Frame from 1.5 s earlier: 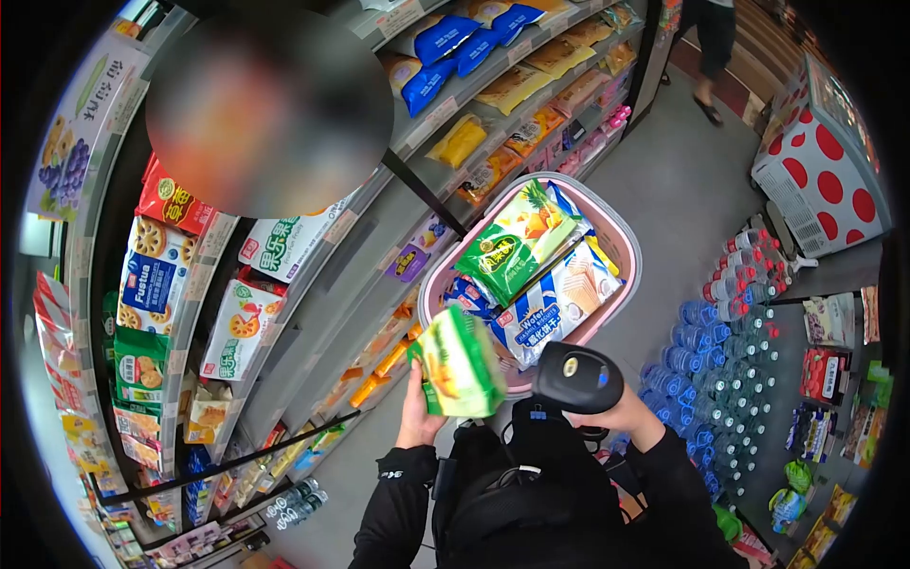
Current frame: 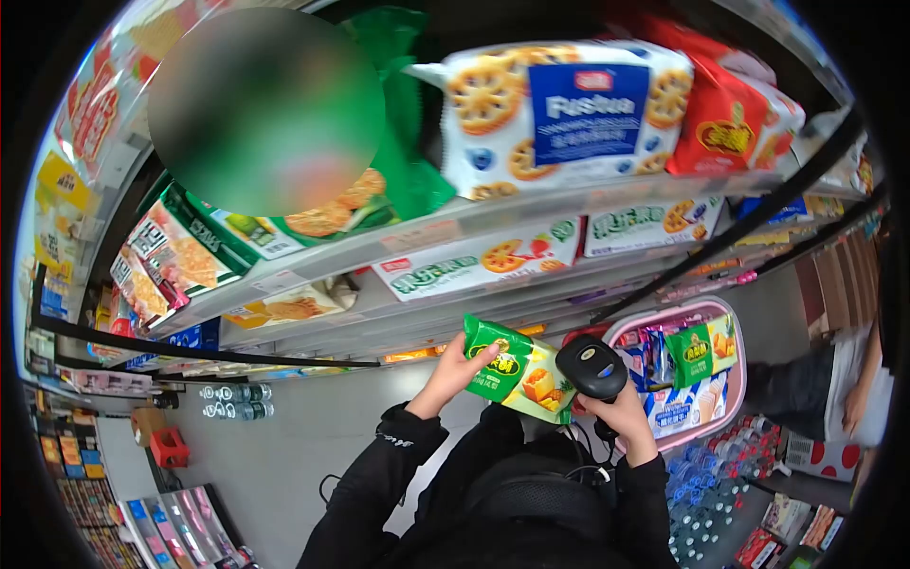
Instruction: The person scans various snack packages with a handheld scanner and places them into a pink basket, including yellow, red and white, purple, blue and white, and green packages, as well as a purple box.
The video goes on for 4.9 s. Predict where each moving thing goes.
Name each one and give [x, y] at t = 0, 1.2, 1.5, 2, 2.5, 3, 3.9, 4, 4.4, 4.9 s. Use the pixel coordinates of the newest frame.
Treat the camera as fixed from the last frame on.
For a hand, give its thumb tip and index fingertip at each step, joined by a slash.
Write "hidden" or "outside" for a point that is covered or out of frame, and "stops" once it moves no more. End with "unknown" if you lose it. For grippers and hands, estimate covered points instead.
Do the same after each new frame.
green pineapple cake package: [518, 370] [477, 357] [476, 358] [465, 372] [466, 385] [537, 382] [648, 386] [649, 384] [644, 374] [639, 375]
black handheld barcode scanner: [591, 368] [538, 330] [542, 330] [524, 353] [526, 385] [614, 400] [666, 442] [669, 438] [667, 426] [651, 424]
left hand: [497, 347]/[493, 337] [437, 337]/[444, 338] [431, 339]/[439, 338] [420, 355]/[426, 351] [426, 360]/[430, 352] [513, 348]/[517, 340] [637, 361]/[646, 350] [639, 358]/[648, 347] [636, 351]/[637, 337] [630, 357]/[630, 336]
right hand: [581, 402]/[586, 376] [551, 363]/[542, 336] [554, 362]/[545, 335] [536, 389]/[524, 356] [531, 423]/[525, 384] [594, 431]/[607, 399] [652, 460]/[665, 439] [652, 458]/[666, 436] [653, 448]/[661, 430] [640, 445]/[644, 433]

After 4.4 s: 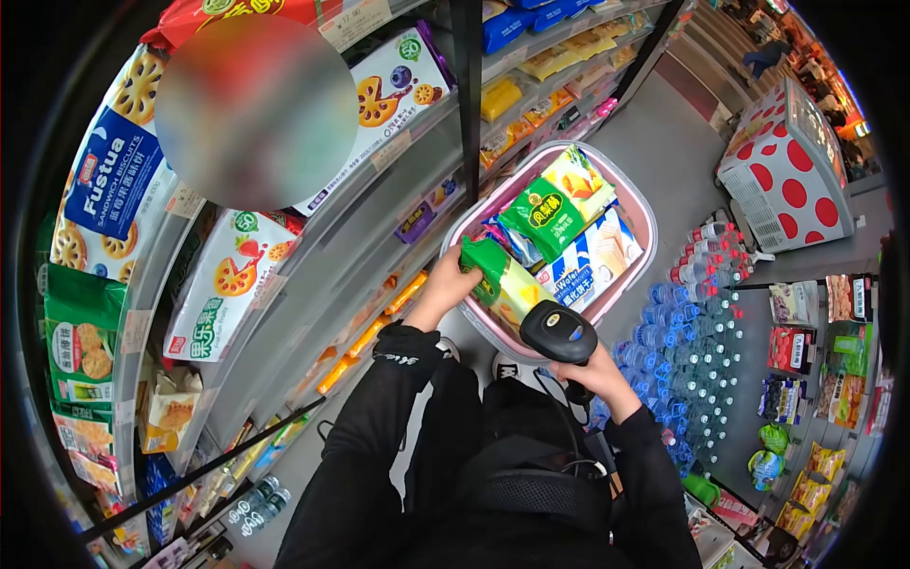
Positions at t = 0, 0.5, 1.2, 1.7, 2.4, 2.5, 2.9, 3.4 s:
black handheld barcode scanner: [557, 333] [542, 338] [578, 328] [650, 361] [583, 374] [584, 376] stops
purple snack package: [427, 208] [427, 208] [427, 208] [427, 208] [427, 208] [433, 196] [425, 201] [386, 256]
left hand: [478, 272]/[475, 254] [475, 281]/[466, 259] [447, 319]/[439, 289] [413, 331]/[412, 320] [406, 228]/[388, 222] [406, 221]/[395, 214] [400, 212]/[396, 211] [354, 264]/[366, 260]
right hand: [552, 367]/[555, 340] [541, 368]/[542, 350] [584, 363]/[577, 334] [644, 396]/[646, 356] [582, 396]/[578, 361] [580, 398]/[578, 364] stops

